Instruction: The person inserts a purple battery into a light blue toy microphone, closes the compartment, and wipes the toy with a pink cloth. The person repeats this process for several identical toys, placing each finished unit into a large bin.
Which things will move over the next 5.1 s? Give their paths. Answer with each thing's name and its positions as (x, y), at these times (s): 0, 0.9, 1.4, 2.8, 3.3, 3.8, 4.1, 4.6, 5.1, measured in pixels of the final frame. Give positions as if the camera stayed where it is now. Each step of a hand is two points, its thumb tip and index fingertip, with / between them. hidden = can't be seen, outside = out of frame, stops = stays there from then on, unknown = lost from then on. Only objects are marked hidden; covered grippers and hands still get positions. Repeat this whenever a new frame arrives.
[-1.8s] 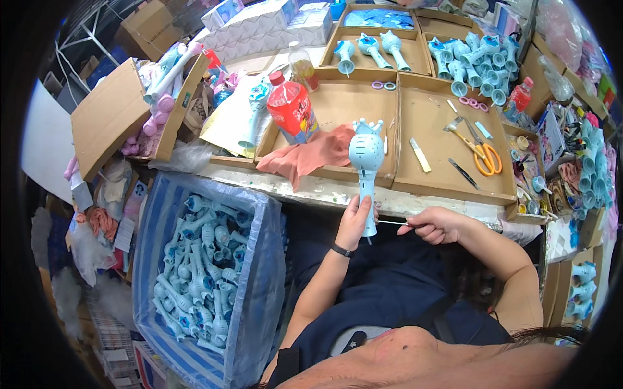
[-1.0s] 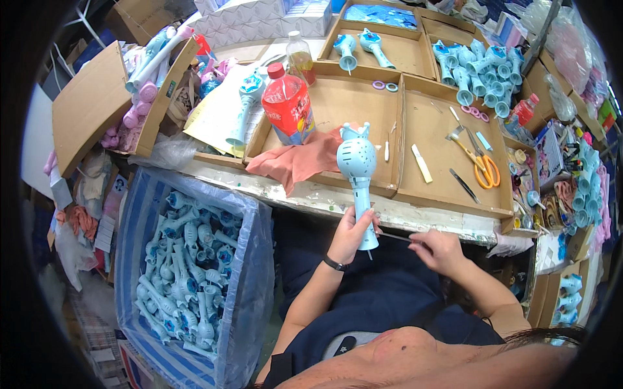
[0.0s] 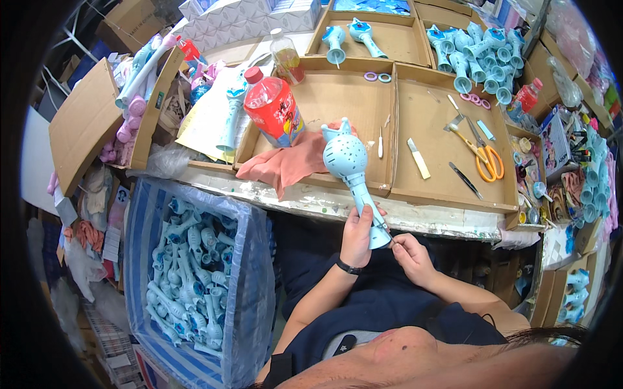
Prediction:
small red-handled screwdriver: (397, 245) (443, 184) (466, 146) stops
light blue battery cover: (380, 220) (451, 153) stops
purple battery: hidden (361, 211) (367, 208) (374, 223) (379, 232) (379, 230) (377, 219) (366, 214) (368, 211)
left hand: (365, 203)/(376, 203) (342, 203)/(370, 199) (345, 204)/(366, 204) (353, 214)/(358, 198) (358, 212)/(358, 198) (354, 207)/(359, 201) stops
right hand: (391, 249)/(390, 245) (444, 155)/(450, 147) (362, 216)/(373, 198) (367, 228)/(360, 210) (372, 237)/(367, 219) (375, 236)/(369, 219) (381, 224)/(378, 209) (371, 212)/(362, 195) (372, 211)/(364, 194)

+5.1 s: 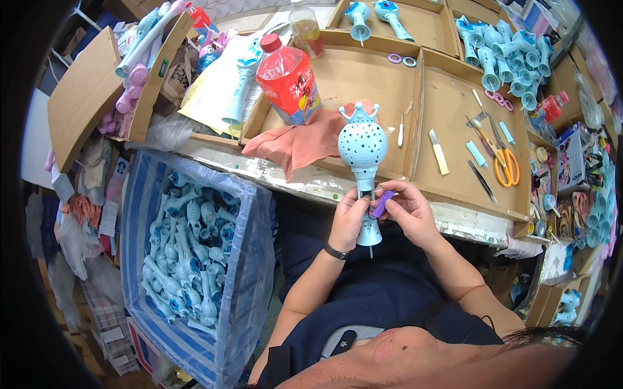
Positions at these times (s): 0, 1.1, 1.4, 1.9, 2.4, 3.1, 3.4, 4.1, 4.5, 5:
purple battery: (383, 203) (382, 244) (380, 246) (407, 209) (406, 201) (400, 193) (395, 193) (385, 195) (385, 197) (382, 202)
right hand: (387, 204)/(380, 184) (381, 253)/(378, 244) (378, 257)/(376, 248) (413, 204)/(409, 198) (412, 203)/(404, 185) (398, 201)/(392, 182) (396, 202)/(388, 181) (384, 206)/(388, 178) (382, 212)/(385, 193) (380, 225)/(380, 204)

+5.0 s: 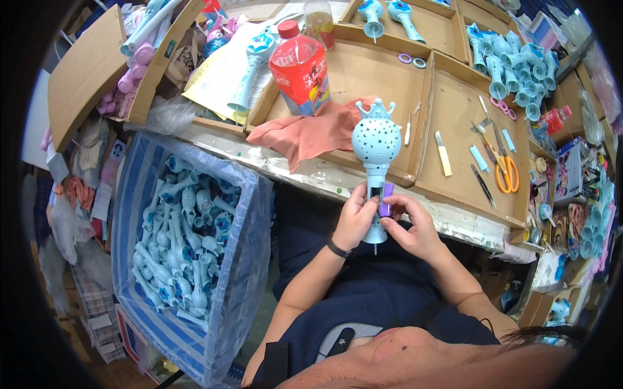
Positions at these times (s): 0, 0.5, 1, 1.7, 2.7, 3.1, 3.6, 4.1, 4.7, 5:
purple battery: (386, 199) (381, 203) (380, 203) (384, 197) (378, 203) (373, 201) (381, 202) (382, 205) (386, 216) (385, 215)
left hand: (376, 197)/(382, 185) (377, 198)/(384, 184) (377, 199)/(384, 184) (382, 204)/(386, 181) (376, 201)/(387, 188) (371, 200)/(384, 192) (384, 216)/(382, 182) (371, 204)/(387, 185) (375, 200)/(383, 192) (374, 200)/(383, 192)
right hand: (383, 222)/(385, 201) (381, 224)/(381, 205) (381, 222)/(380, 202) (384, 218)/(387, 196) (396, 213)/(377, 191) (399, 203)/(390, 188) (384, 211)/(383, 193) (381, 211)/(393, 195) (380, 224)/(393, 210) (378, 223)/(392, 208)

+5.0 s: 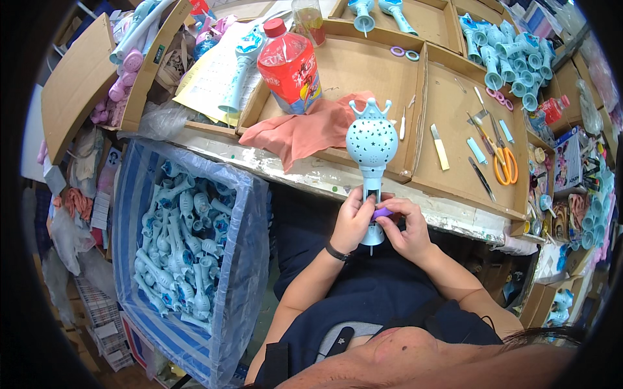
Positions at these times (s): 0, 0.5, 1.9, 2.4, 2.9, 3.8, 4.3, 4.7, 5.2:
light blue battery cover: (476, 150) (476, 150) (473, 146) (476, 146) (411, 195) (400, 200) (397, 202) (395, 202) (384, 199)
purple battery: (383, 212) (384, 210) (372, 205) (378, 203) (378, 204) (379, 203) (383, 198) (388, 207) hidden
left hand: (371, 197)/(380, 189) (372, 195)/(381, 189) (373, 196)/(381, 184) (377, 198)/(384, 183) (378, 201)/(381, 179) (380, 202)/(377, 174) (385, 204)/(375, 174) (381, 203)/(371, 174) (399, 217)/(380, 174)
right hand: (376, 220)/(389, 205) (377, 218)/(388, 202) (471, 147)/(476, 143) (470, 160)/(476, 149) (412, 208)/(413, 187) (399, 214)/(402, 192) (396, 214)/(400, 194) (393, 211)/(399, 194) (405, 199)/(401, 187)

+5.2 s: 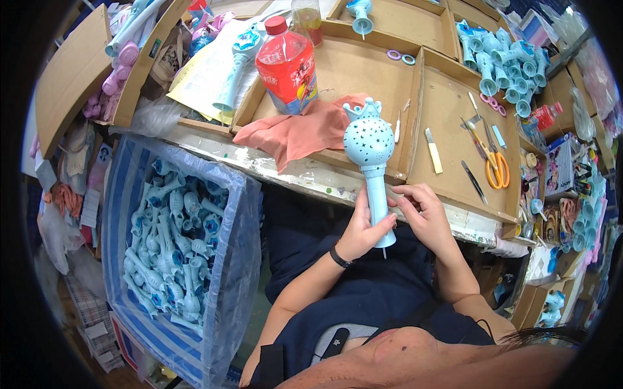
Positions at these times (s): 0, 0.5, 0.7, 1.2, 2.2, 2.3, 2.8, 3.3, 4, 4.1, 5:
small red-handled screwdriver: (483, 151) (483, 151) (483, 150) (481, 148) (430, 239) (430, 239) (428, 240) (427, 233) (421, 234) (420, 235) (413, 235)
left hand: (393, 220)/(374, 177) (381, 219)/(377, 186) (382, 219)/(376, 181) (376, 220)/(369, 178) (386, 205)/(385, 194) (386, 205)/(385, 194) (388, 205)/(384, 193) (390, 206)/(384, 192) (387, 208)/(376, 183) (387, 208)/(375, 183) (379, 202)/(372, 183)
right hand: (399, 201)/(395, 189) (451, 169)/(453, 163) (482, 156)/(486, 153) (478, 151)/(485, 149) (445, 249)/(446, 241) (445, 248)/(446, 241) (445, 251)/(443, 244) (436, 236)/(443, 234) (428, 234)/(429, 241) (427, 233)/(428, 238) (410, 235)/(412, 228)

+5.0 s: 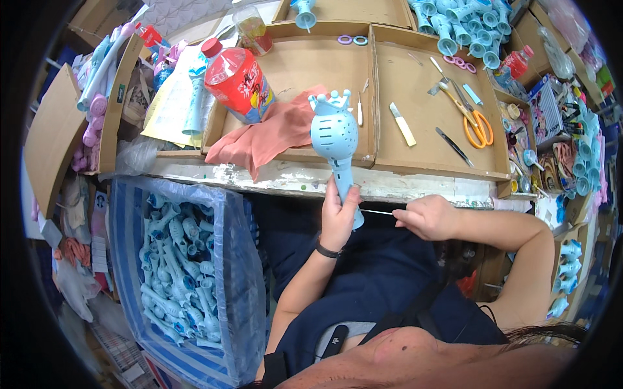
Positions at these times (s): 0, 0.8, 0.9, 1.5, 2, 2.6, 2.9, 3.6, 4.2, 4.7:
light blue toy microphone with crown: (340, 163) (340, 164) (339, 163) (345, 161) (316, 195) (336, 207) (338, 214) (346, 225) (304, 215) (315, 210)
small red-handled screwdriver: (395, 214) (397, 208) (395, 211) (393, 210) (435, 124) (424, 128) stops
light blue battery cover: hidden hidden hidden hidden (325, 221) hidden hidden hidden (332, 232) (346, 230)
left hand: (357, 189)/(347, 170) (352, 186)/(344, 169) (352, 185)/(345, 170) (357, 186)/(345, 168) (331, 230)/(328, 196) (343, 223)/(342, 201) (346, 230)/(342, 203) (367, 262)/(317, 206) (260, 218)/(263, 187) (265, 219)/(299, 178)
right hand: (396, 214)/(398, 207) (396, 205)/(400, 214) (396, 203)/(399, 217) (393, 201)/(394, 215) (438, 130)/(443, 123) (359, 257)/(340, 241) (352, 262)/(339, 250) (344, 246)/(337, 228) (352, 251)/(338, 235) (372, 225)/(350, 252)

